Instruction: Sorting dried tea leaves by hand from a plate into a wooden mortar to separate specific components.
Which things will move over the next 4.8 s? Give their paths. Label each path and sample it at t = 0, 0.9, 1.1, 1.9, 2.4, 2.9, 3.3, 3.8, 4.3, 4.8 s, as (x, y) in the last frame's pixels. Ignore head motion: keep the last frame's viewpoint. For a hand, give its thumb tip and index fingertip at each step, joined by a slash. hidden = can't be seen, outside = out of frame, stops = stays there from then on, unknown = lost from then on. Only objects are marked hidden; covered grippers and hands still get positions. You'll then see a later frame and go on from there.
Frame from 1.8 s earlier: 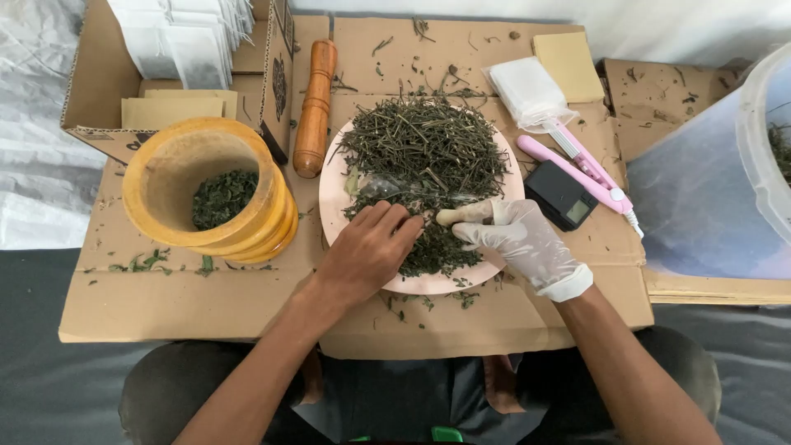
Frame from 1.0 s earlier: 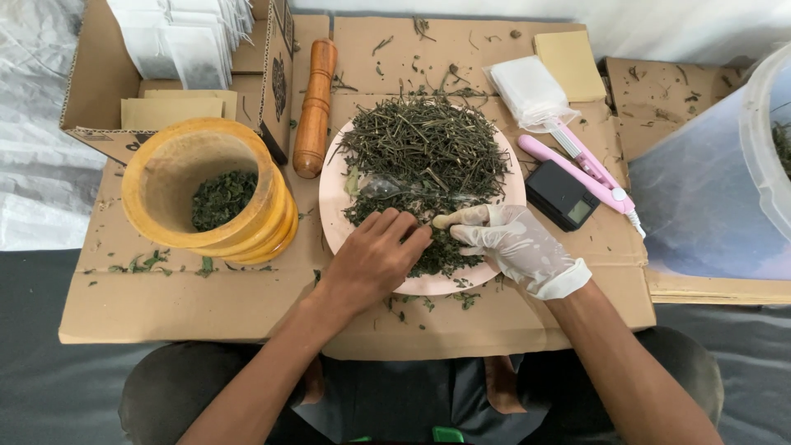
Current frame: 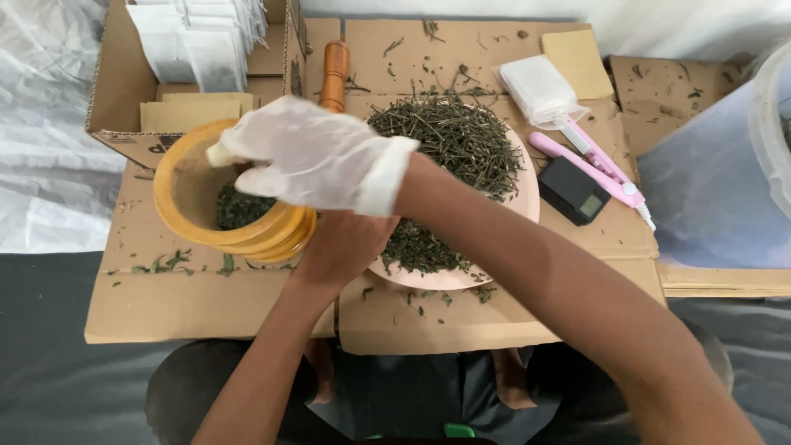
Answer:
pinch of dried tea leaves: hidden hidden hidden (454, 219) (455, 220) (331, 140) hidden hidden hidden hidden
left hand: (397, 222)/(397, 209) (404, 214)/(404, 210) (407, 218)/(405, 216) (425, 224)/(425, 221) (445, 233)/(438, 225) (423, 224)/(412, 224) (411, 170)/(405, 174) (367, 198)/(379, 186) stops
right hand: (230, 179)/(213, 161) (442, 235)/(429, 224) (447, 238)/(430, 227) (469, 214)/(464, 200) (470, 215)/(461, 202) (344, 140)/(325, 124) (212, 193)/(221, 168) (405, 197)/(389, 189) (412, 224)/(399, 222) (418, 239)/(401, 233)

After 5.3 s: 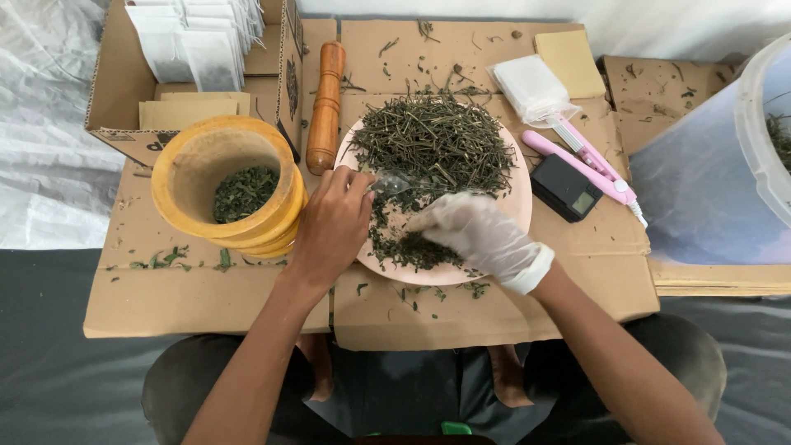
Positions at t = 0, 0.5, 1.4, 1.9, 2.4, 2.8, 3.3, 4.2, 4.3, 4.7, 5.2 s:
pinch of dried tea leaves: hidden hidden hidden hidden (447, 229) (451, 228) (462, 221) (231, 162) hidden hidden hidden
left hand: (370, 194)/(374, 184) (414, 211)/(413, 206) (435, 223)/(432, 221) (444, 233)/(452, 233) (419, 208)/(420, 211) (409, 192)/(410, 193) (405, 199)/(406, 193) (383, 212)/(385, 211) (375, 213)/(382, 208) (374, 211)/(367, 210) (388, 214)/(385, 215)
right hand: (424, 233)/(404, 226) (447, 201)/(448, 185) (432, 221)/(434, 206) (429, 225)/(427, 211) (436, 220)/(436, 211) (443, 224)/(442, 213) (453, 213)/(451, 208) (206, 181)/(200, 155) (208, 189)/(197, 177) (404, 193)/(390, 185) (449, 236)/(434, 226)

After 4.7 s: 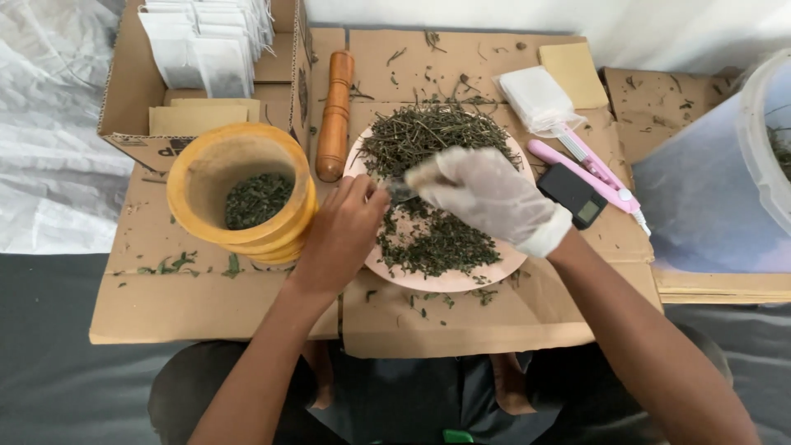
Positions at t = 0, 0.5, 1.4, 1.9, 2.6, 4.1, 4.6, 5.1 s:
left hand: (387, 215)/(380, 213) (401, 218)/(398, 218) (427, 246)/(426, 246) (420, 237)/(419, 235) (437, 240)/(438, 239) (431, 239)/(420, 238) (426, 229)/(420, 234) (433, 232)/(425, 236)
right hand: (423, 196)/(408, 189) (462, 240)/(447, 230) (451, 259)/(437, 237) (439, 261)/(447, 253) (448, 247)/(446, 234) (446, 248)/(443, 232) (451, 238)/(448, 227) (444, 240)/(443, 227)

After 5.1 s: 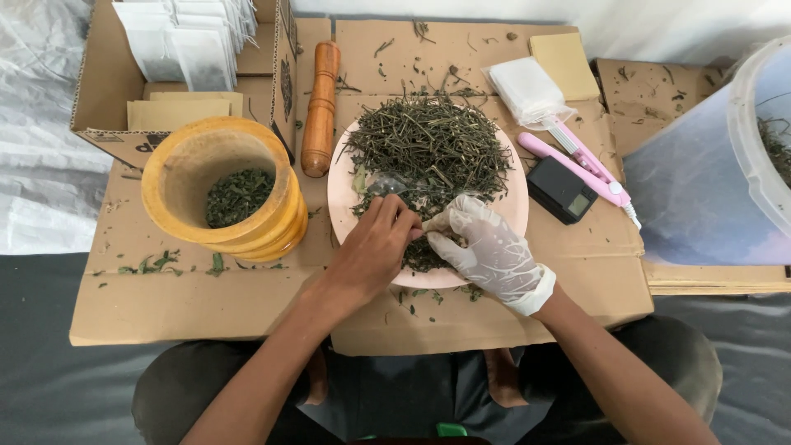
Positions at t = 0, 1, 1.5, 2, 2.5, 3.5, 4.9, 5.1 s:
left hand: (420, 230)/(412, 234) (400, 217)/(393, 222) (415, 235)/(409, 237) (418, 233)/(408, 239) (433, 241)/(421, 243) (433, 239)/(422, 243) (390, 226)/(394, 226) (390, 227)/(394, 227)
right hand: (430, 238)/(430, 225) (442, 248)/(436, 224) (438, 253)/(427, 236) (448, 231)/(445, 219) (454, 218)/(454, 204) (456, 222)/(458, 207) (429, 235)/(419, 214) (427, 250)/(412, 228)

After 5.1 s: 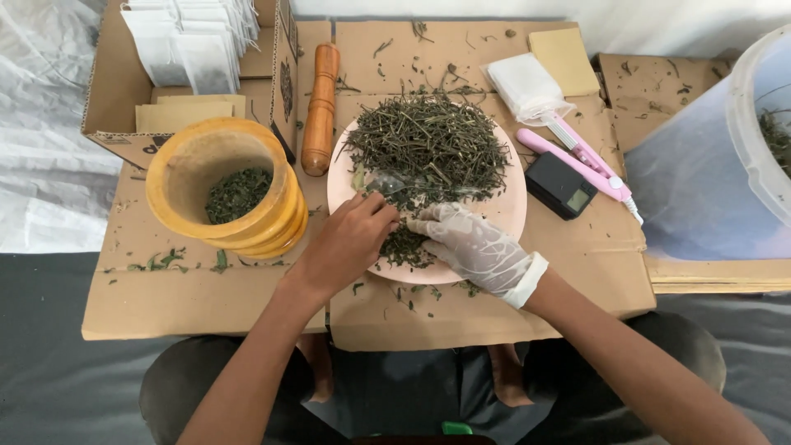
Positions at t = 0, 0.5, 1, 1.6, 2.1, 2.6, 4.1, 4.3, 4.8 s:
pinch of dried tea leaves: hidden hidden hidden hidden (442, 220) (443, 202) (351, 140) (220, 165) hidden
left hand: (390, 224)/(394, 224) (398, 222)/(419, 210) (391, 212)/(416, 197) (399, 222)/(409, 217) (412, 227)/(406, 226) (410, 225)/(406, 222) (402, 221)/(418, 203) (395, 225)/(400, 224) (394, 225)/(405, 210)
right hand: (426, 246)/(411, 225) (421, 243)/(413, 232) (422, 244)/(399, 230) (426, 232)/(423, 217) (435, 220)/(435, 202) (444, 195)/(446, 183) (344, 124)/(343, 110) (200, 161)/(191, 155) (404, 190)/(391, 187)

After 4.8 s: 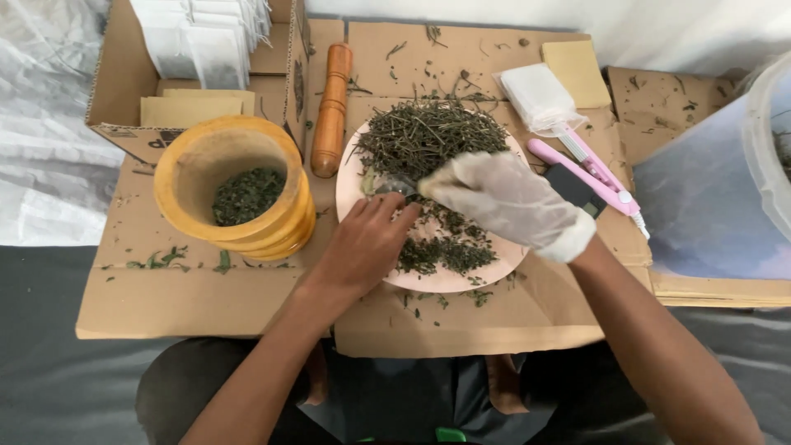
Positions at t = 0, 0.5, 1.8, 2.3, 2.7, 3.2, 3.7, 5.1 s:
pinch of dried tea leaves: hidden hidden (461, 227) (387, 152) hidden hidden hidden hidden
left hand: (404, 228)/(417, 213) (401, 227)/(416, 218) (433, 240)/(433, 235) (440, 236)/(434, 236) (390, 221)/(383, 237) (395, 207)/(394, 202) (405, 212)/(410, 204) (408, 221)/(411, 216)
right hand: (423, 194)/(409, 190) (462, 249)/(449, 235) (459, 230)/(458, 214) (390, 147)/(383, 132) (232, 168)/(225, 158) (465, 209)/(453, 199) (457, 231)/(449, 217) (447, 218)/(437, 206)

